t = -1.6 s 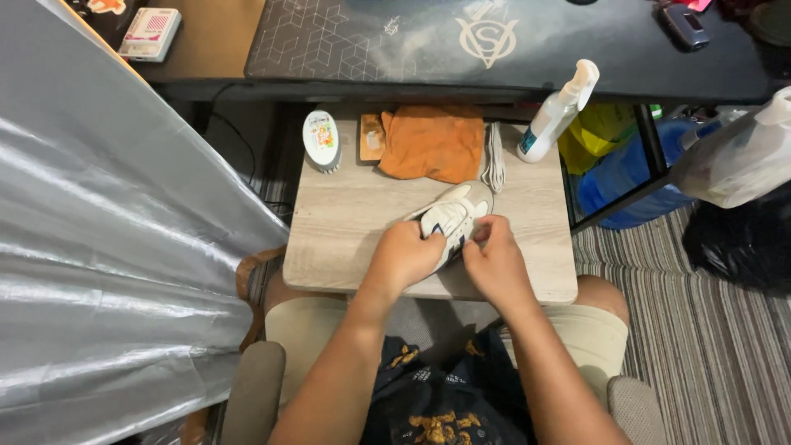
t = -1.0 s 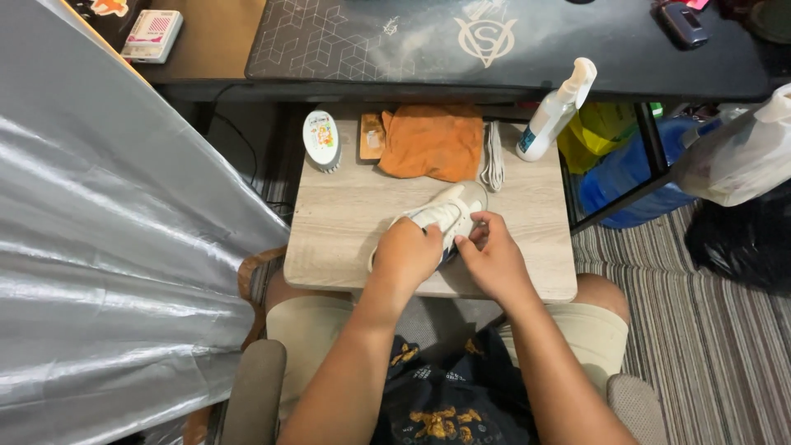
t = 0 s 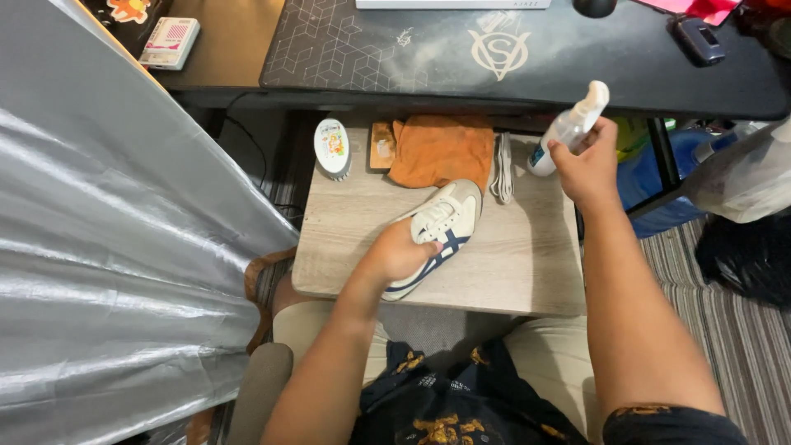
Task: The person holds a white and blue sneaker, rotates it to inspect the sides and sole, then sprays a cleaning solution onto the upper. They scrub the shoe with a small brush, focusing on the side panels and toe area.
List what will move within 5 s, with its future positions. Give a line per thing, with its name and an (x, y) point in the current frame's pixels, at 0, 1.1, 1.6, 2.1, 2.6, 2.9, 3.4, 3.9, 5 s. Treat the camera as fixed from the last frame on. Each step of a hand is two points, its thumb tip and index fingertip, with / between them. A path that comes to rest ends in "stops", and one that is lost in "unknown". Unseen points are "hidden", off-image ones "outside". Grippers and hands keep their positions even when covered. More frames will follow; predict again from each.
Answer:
white and blue sneaker: (435, 239) (410, 236) stops
clear spray bottle with white trigger: (565, 133) (553, 244) (565, 200) (563, 200) (544, 222) (537, 240) (576, 197) (561, 240) (580, 235)
left hand: (443, 247)/(431, 232) (397, 221)/(408, 234) (395, 225)/(408, 232) stops
right hand: (554, 142)/(588, 120) (576, 220)/(573, 204) (567, 181)/(568, 184) (597, 176)/(599, 178) (571, 206)/(569, 191) (565, 207)/(566, 200) (585, 195)/(591, 182) (599, 206)/(592, 201) (617, 204)/(614, 196)

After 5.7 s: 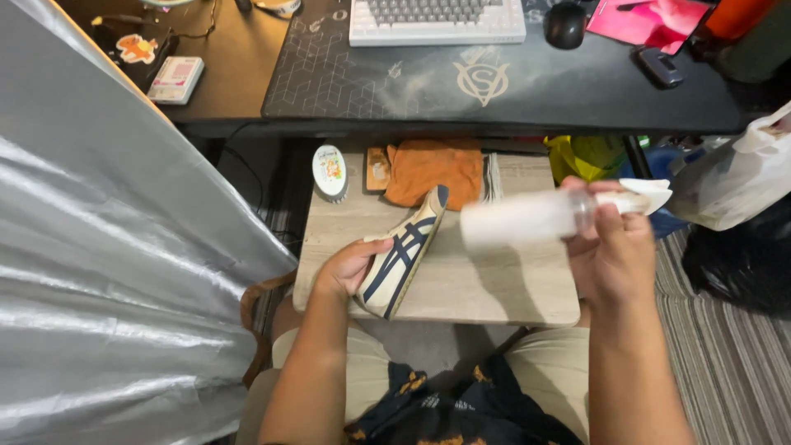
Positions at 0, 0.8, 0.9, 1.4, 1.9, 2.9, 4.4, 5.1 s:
clear spray bottle with white trigger: (552, 215) (508, 260) (508, 263) (516, 248) (532, 227) (568, 229) (513, 279) (502, 289)
right hand: (580, 205)/(578, 195) (540, 209)/(530, 210) (542, 213)/(525, 214) (550, 221)/(540, 206) (546, 230)/(549, 212) (577, 222)/(586, 205) (516, 246)/(525, 235) (502, 258)/(509, 245)

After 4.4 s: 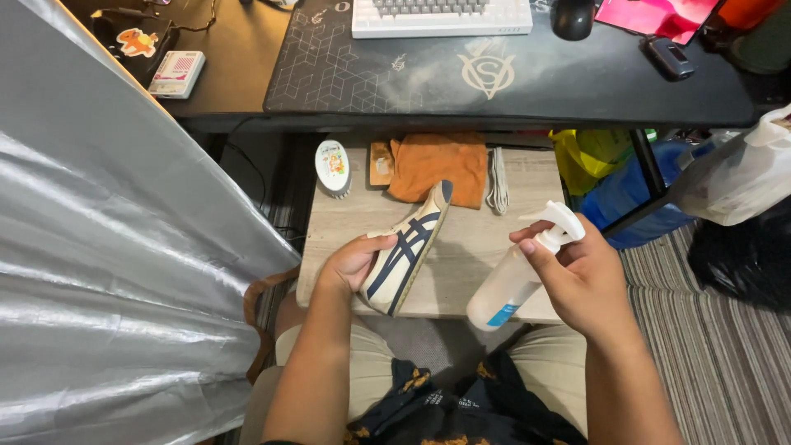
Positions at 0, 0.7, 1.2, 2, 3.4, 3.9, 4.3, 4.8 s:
clear spray bottle with white trigger: (519, 276) (508, 286) (518, 286) (520, 284) (545, 241) (526, 274) (527, 233) (505, 302)
right hand: (522, 242)/(531, 231) (508, 254)/(514, 240) (515, 255)/(524, 236) (537, 243)/(542, 228) (560, 224)/(566, 211) (561, 234)/(562, 213) (564, 221)/(575, 201) (542, 250)/(544, 232)

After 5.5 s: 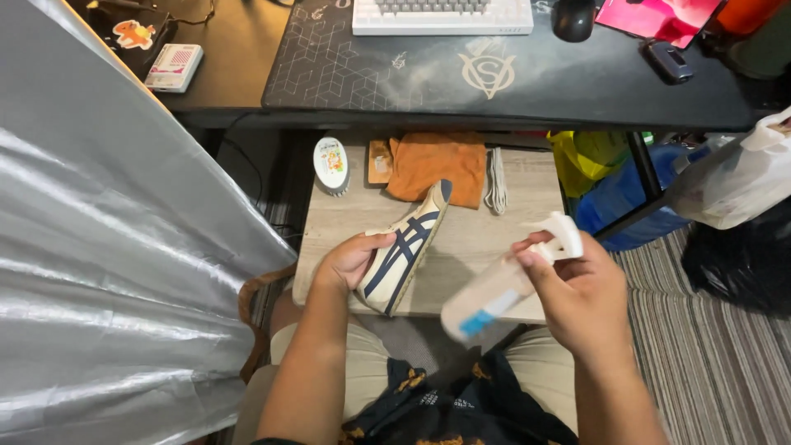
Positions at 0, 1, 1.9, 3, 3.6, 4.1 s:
clear spray bottle with white trigger: (507, 286) (502, 291) (529, 303) (467, 375) (466, 419) (548, 333)
right hand: (527, 255)/(535, 239) (515, 259)/(526, 243) (579, 239)/(563, 230) (472, 333)/(436, 312) (471, 422)/(435, 370) (524, 363)/(524, 298)

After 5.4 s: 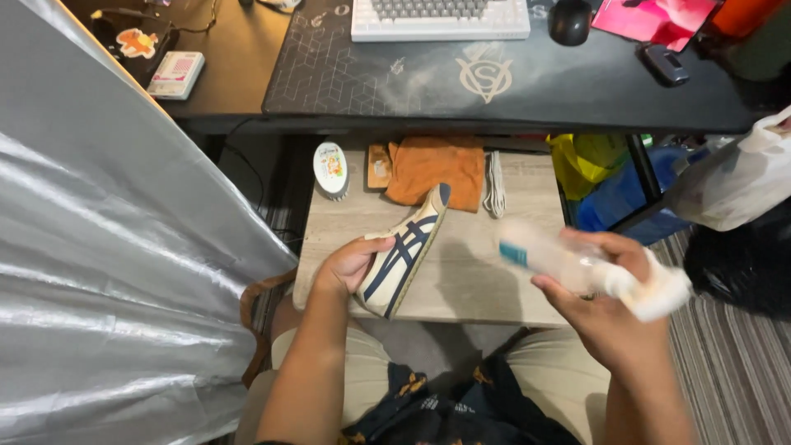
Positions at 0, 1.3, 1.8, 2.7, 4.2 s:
white and blue sneaker: (403, 253) (402, 255) (411, 252) (422, 257) (416, 259)
clear spray bottle with white trigger: (575, 267) (529, 294) (483, 361) (473, 368) (467, 356)
left hand: (394, 243)/(409, 249) (393, 244)/(405, 249) (394, 254)/(407, 249) (407, 259)/(421, 247) (400, 264)/(416, 249)
right hand: (545, 286)/(577, 259) (535, 310)/(538, 226) (462, 312)/(436, 297) (441, 321)/(432, 340) (442, 302)/(428, 314)

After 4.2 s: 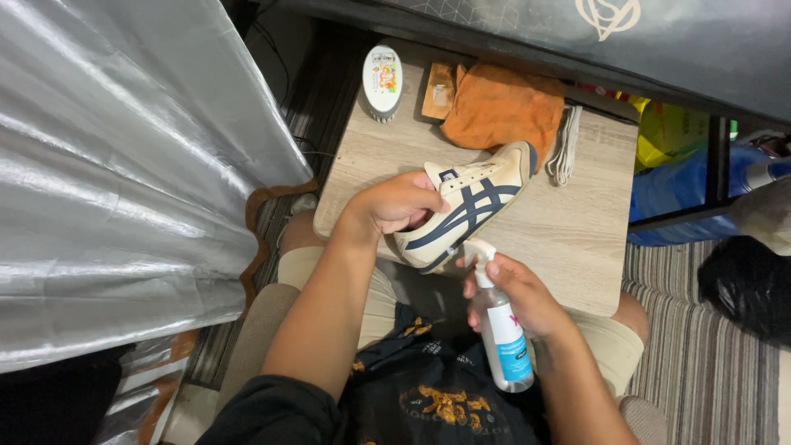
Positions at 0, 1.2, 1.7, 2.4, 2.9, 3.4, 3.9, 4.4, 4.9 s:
white and blue sneaker: (463, 209) (454, 205) (454, 205) (454, 205) (452, 205) (449, 201) (449, 199) (440, 205) (440, 210)
clear spray bottle with white trigger: (501, 326) (513, 296) (515, 294) (521, 289) (580, 258) (642, 197) (646, 195) (652, 192) (652, 192)
small wooden brush: (439, 91) (439, 91) (439, 91) (439, 91) (439, 91) (439, 91) (439, 91) (439, 91) (435, 70)
left hand: (445, 209)/(465, 197) (430, 202)/(447, 194) (431, 203)/(448, 194) (430, 204)/(449, 192) (433, 203)/(450, 196) (430, 197)/(446, 201) (432, 195)/(449, 196) (429, 194)/(447, 191) (426, 202)/(443, 194)
right hand: (488, 264)/(466, 272) (500, 230)/(480, 241) (504, 228)/(482, 235) (510, 218)/(489, 232) (613, 204)/(578, 187) (675, 177)/(707, 166) (631, 212)/(680, 199) (454, 123)/(459, 116) (427, 87)/(454, 72)

